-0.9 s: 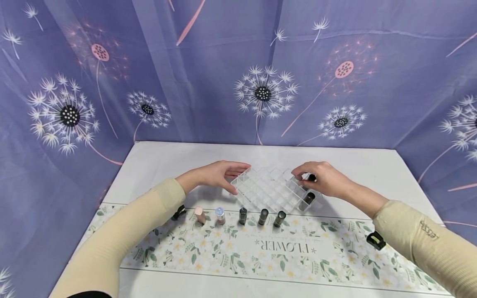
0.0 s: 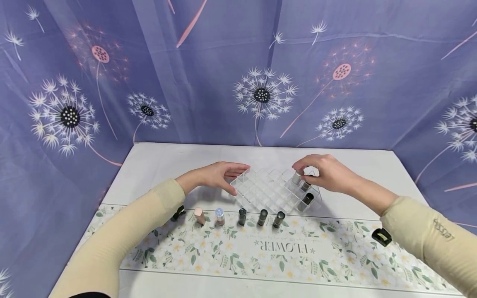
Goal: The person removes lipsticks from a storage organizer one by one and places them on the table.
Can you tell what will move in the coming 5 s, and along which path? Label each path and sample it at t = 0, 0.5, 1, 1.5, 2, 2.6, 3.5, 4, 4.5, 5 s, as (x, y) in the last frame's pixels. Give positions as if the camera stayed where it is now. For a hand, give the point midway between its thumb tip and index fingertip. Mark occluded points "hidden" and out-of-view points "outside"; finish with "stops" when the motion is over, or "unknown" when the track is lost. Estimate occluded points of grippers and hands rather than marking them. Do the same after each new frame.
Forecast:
silver lipstick: (295, 179) (298, 176) (298, 181) (300, 193) (302, 205) (296, 217) stops
right hand: (300, 173) (303, 170) (304, 175) (306, 188) (307, 198) (302, 213) (299, 216) (299, 217) (305, 207) (311, 193)

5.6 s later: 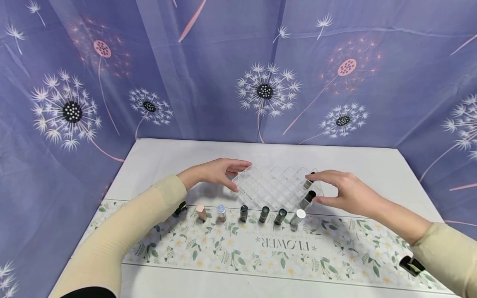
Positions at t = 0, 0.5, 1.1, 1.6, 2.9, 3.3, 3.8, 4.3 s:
black lipstick: (308, 199) (308, 199) (308, 199) (309, 198) (318, 194) (320, 202) (317, 214) (314, 218)
right hand: (313, 189) (313, 191) (312, 194) (312, 195) (324, 190) (327, 197) (323, 209) (319, 214)

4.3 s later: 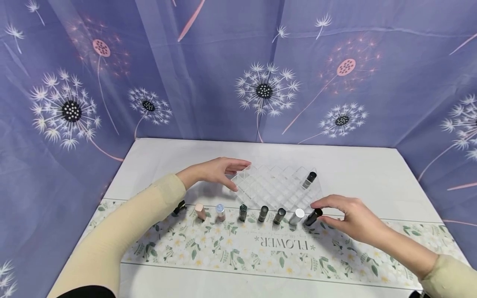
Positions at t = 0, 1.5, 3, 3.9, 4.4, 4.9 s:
right hand: (318, 213) (323, 213) (323, 172) (314, 172) stops

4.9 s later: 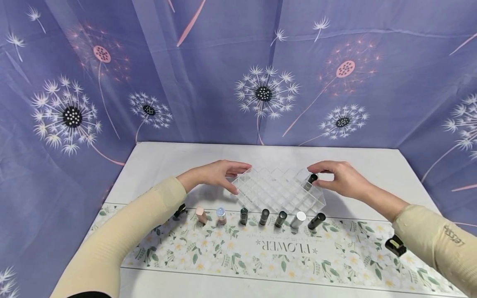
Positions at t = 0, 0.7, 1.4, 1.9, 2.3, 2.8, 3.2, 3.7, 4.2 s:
black lipstick with a metallic band: (311, 181) (310, 182) (314, 177) (321, 174) (328, 180) (337, 193) (341, 202) (340, 216) (336, 222)
right hand: (313, 177) (313, 178) (319, 173) (325, 169) (334, 175) (345, 188) (348, 198) (345, 213) (341, 219)

